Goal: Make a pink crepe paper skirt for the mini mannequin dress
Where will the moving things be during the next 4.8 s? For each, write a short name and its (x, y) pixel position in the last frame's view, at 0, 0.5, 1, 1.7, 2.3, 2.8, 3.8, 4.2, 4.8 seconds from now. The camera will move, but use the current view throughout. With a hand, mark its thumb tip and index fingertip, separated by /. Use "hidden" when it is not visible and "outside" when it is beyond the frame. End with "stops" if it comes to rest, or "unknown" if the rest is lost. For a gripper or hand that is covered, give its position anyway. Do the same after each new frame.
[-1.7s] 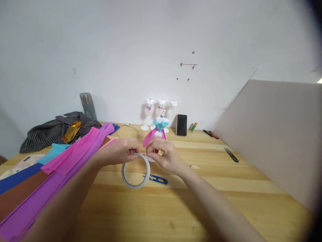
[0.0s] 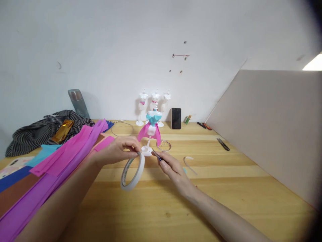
roll of white tape: (133, 171) (137, 177) (134, 175) (139, 178) (149, 169) (162, 185) (160, 180) (163, 185) (167, 196)
blue thread snips: (158, 157) (157, 163) (157, 164) (159, 160) (164, 162) (165, 164) (164, 161) (163, 163) (165, 166)
left hand: (139, 154)/(139, 156) (142, 159)/(143, 161) (140, 158)/(140, 159) (143, 160)/(143, 162) (142, 159)/(140, 165) (142, 177)/(148, 182) (148, 169)/(144, 172) (147, 154)/(146, 157) (157, 184)/(165, 173)
right hand: (159, 161)/(152, 155) (157, 167)/(148, 161) (157, 167)/(148, 161) (158, 162)/(151, 161) (155, 167)/(157, 167) (159, 170)/(156, 174) (157, 167)/(153, 168) (158, 169)/(154, 173) (163, 176)/(157, 176)

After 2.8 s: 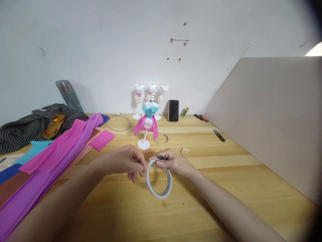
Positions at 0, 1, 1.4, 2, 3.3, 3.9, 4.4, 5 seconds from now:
roll of white tape: (159, 178) (156, 173) (160, 178) (164, 188) (153, 154) (160, 149) (161, 147) (152, 146)
blue thread snips: (162, 157) (161, 154) (160, 156) (162, 159) (166, 147) (172, 149) (173, 147) (163, 152)
left hand: (138, 171)/(144, 176) (144, 162)/(141, 166) (143, 148)/(142, 151) (153, 177)/(162, 166) (154, 159)/(148, 158) (154, 152)/(151, 158) (157, 155)/(149, 160) (149, 149)/(145, 154)
right hand: (156, 163)/(153, 167) (153, 160)/(149, 162) (155, 163)/(151, 166) (159, 169)/(153, 169) (162, 150)/(160, 155) (163, 148)/(157, 147) (164, 146)/(159, 147) (165, 144)/(154, 153)

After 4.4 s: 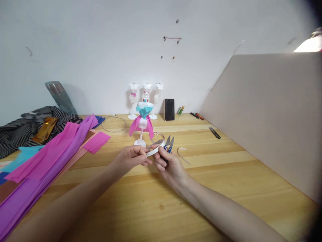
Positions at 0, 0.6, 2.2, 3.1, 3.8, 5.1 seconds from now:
roll of white tape: (155, 149) (147, 147) hidden (145, 147) (139, 154) (135, 162)
blue thread snips: (168, 148) (157, 153) (150, 164) (150, 164) (144, 170) (146, 197)
left hand: (151, 157)/(144, 162) (143, 151)/(139, 156) unknown
right hand: (159, 147)/(153, 148) (159, 145)/(149, 155) (147, 154)/(147, 167) (146, 155)/(147, 167) (141, 160)/(142, 174) (144, 161)/(145, 160)

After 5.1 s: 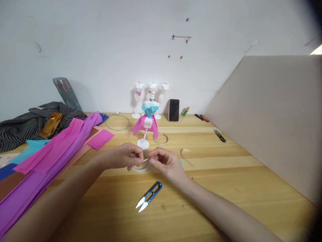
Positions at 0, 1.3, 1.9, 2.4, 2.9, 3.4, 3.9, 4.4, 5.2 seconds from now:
small cut strip of white tape: (145, 160) (136, 115) (138, 114) (139, 114) stops
left hand: (142, 164)/(138, 167) (144, 120)/(144, 111) (146, 121)/(148, 115) stops
right hand: (148, 160)/(149, 159) (155, 119)/(155, 124) (154, 119)/(155, 124) (154, 119)/(155, 124) (155, 118)/(155, 122) (155, 118)/(155, 121) (153, 116)/(156, 118) (162, 113)/(164, 119) (156, 119)/(157, 119)

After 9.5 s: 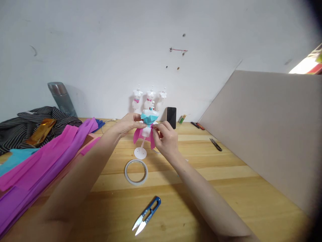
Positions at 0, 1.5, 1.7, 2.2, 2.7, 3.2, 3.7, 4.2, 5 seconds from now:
right hand: (155, 129)/(151, 129) (151, 130)/(146, 127) (151, 130)/(146, 126) (151, 131)/(148, 126) (148, 135)/(147, 124) (150, 139)/(147, 127) (150, 141)/(147, 141) (157, 136)/(158, 133) (144, 129)/(146, 125)

